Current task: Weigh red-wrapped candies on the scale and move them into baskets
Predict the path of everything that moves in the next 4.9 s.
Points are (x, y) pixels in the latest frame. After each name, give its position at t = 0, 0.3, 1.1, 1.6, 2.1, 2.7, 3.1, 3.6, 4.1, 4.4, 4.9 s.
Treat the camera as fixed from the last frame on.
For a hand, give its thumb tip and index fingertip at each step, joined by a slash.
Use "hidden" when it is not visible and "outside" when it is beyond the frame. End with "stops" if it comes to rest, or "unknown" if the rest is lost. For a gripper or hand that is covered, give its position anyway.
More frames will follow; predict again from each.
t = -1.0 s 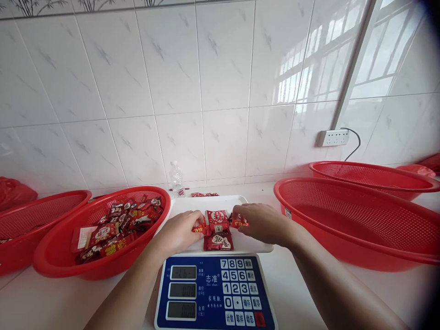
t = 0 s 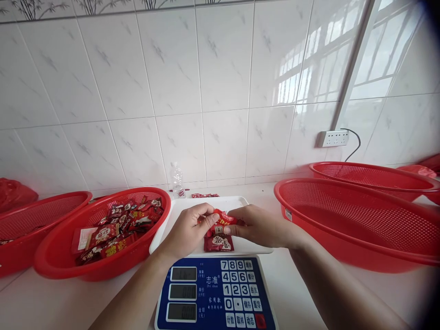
small red candy with yellow print: (218, 216) (220, 218) (220, 219) (215, 213) (226, 234) (224, 232) (221, 219) (219, 220) stops
left hand: (220, 214)/(222, 223) (225, 217)/(218, 231) (227, 216)/(229, 245) (223, 214)/(221, 228) (236, 235)/(231, 243) (234, 235)/(226, 250) (227, 219)/(227, 237) (229, 221)/(224, 239) (230, 226)/(228, 241) stops
right hand: (221, 230)/(239, 235) (220, 236)/(234, 247) (220, 241)/(224, 255) (220, 237)/(226, 247) (221, 220)/(239, 233) (220, 220)/(240, 234) (220, 217)/(236, 232) (219, 217)/(237, 236) (219, 219)/(238, 234) (219, 221)/(238, 237) (220, 216)/(233, 236)

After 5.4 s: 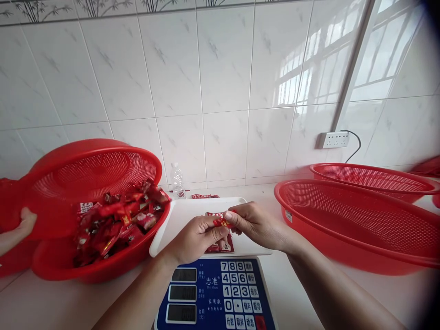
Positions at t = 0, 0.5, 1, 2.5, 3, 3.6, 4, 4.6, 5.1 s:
small red candy with yellow print: (219, 223) (217, 214) (195, 229) stops
small red candy with yellow print: (229, 224) (233, 208) (240, 233) (242, 233) (240, 228) hidden hidden hidden hidden
slim dark red candy: hidden hidden (234, 222) (234, 222) (234, 222) (234, 222) (225, 222) hidden hidden
left hand: (230, 226)/(228, 243) (222, 215)/(221, 231) (189, 241)/(187, 234) (203, 228)/(206, 225) (200, 223)/(203, 218) (175, 235)/(178, 232) (171, 234)/(175, 235) (174, 236)/(178, 238) (174, 236)/(177, 238)
right hand: (222, 216)/(234, 236) (222, 209)/(236, 227) (231, 210)/(250, 221) (244, 240)/(230, 233) (243, 233)/(234, 232) (275, 204)/(272, 198) (230, 221)/(223, 213) (315, 199)/(306, 195) (224, 243)/(218, 221)

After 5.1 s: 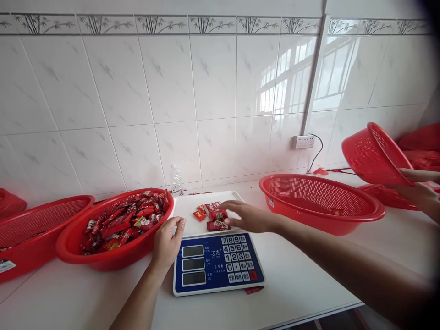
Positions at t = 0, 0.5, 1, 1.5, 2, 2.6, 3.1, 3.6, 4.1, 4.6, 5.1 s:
blue digital scale with white tray: (214, 239) (214, 239) (214, 239) (214, 239) (214, 239) (214, 239) (214, 239) (214, 239) (220, 241) (228, 235) (234, 231)
red and white snack packet: (214, 208) (214, 208) (214, 208) (214, 208) (208, 212) (234, 195) hidden hidden hidden hidden hidden
small red candy with yellow print: (199, 215) (199, 215) (199, 215) (199, 215) (199, 213) (228, 195) hidden hidden hidden hidden hidden
left hand: (184, 220)/(186, 224) (184, 221)/(186, 225) (186, 221)/(187, 226) (185, 221)/(187, 227) (185, 221)/(187, 226) (186, 221)/(188, 227) (187, 222)/(188, 226) (181, 220)/(184, 222) (175, 233)/(161, 225) (188, 226)/(187, 224) (179, 222)/(178, 215)
right hand: (225, 221)/(218, 208) (218, 230)/(214, 229) (285, 187)/(286, 193) (212, 217)/(209, 202) (196, 215)/(197, 213) (227, 196)/(233, 201) (282, 190)/(289, 193) (252, 202)/(250, 195) (252, 209)/(237, 210) (255, 206)/(241, 209) (260, 204)/(246, 207)

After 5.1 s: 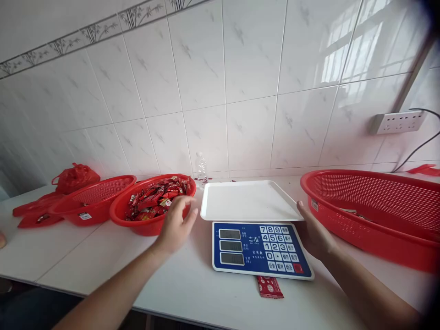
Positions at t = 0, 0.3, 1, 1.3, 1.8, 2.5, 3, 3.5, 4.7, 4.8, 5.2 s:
bright red flat packet: hidden (188, 186) (207, 180) (240, 206) (240, 204) (252, 203) stops
pair of dark red candies: hidden hidden hidden hidden hidden hidden hidden (182, 182) (226, 206) stops
left hand: (194, 208)/(194, 201) (193, 188)/(194, 188) (201, 181)/(201, 172) (244, 215)/(242, 203) (243, 211)/(238, 197) (180, 200)/(174, 201) (180, 203)/(172, 203) (183, 183)/(179, 184) (194, 195)/(189, 194) (188, 198)/(184, 195) (178, 210)/(181, 202)

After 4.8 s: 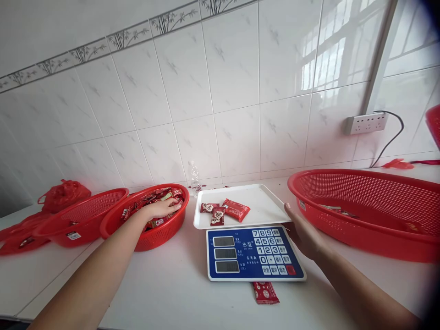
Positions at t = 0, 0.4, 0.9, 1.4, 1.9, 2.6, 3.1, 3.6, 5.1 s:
dark red packet with white label: hidden hidden (167, 199) (209, 197) (224, 215) (229, 214) stops
dark red candy with white pattern: hidden hidden (165, 202) (203, 194) (207, 207) (208, 211) stops
left hand: (181, 208)/(178, 205) (172, 221)/(175, 212) (171, 203)/(168, 199) (214, 200)/(211, 195) (212, 208)/(210, 205) (236, 217)/(228, 198) (179, 207)/(181, 207) (177, 219)/(181, 216) (216, 201)/(217, 196)

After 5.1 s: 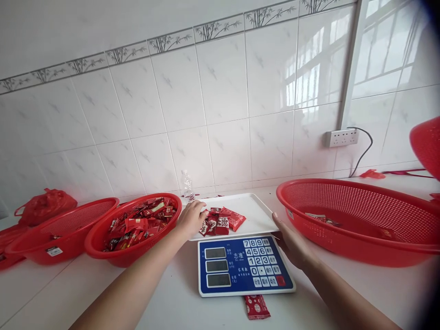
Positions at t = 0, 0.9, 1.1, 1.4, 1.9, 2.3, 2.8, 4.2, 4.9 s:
dark red packet with white label: (222, 225) (227, 224) (223, 219) (224, 222) (220, 225) (220, 225) (220, 225) (217, 238) (221, 239)
left hand: (208, 212)/(209, 206) (229, 227)/(226, 213) (226, 229)/(224, 223) (232, 242)/(233, 225) (232, 242)/(230, 235) (225, 236)/(226, 227) (225, 241)/(233, 238) (212, 227)/(211, 239) (219, 234)/(217, 248)
right hand: (269, 215)/(259, 214) (270, 214)/(259, 215) (269, 215)/(258, 216) (269, 214)/(258, 215) (269, 215)/(258, 216) (276, 212)/(276, 207) (236, 233)/(226, 219) (226, 234)/(231, 245) (225, 240)/(231, 250)

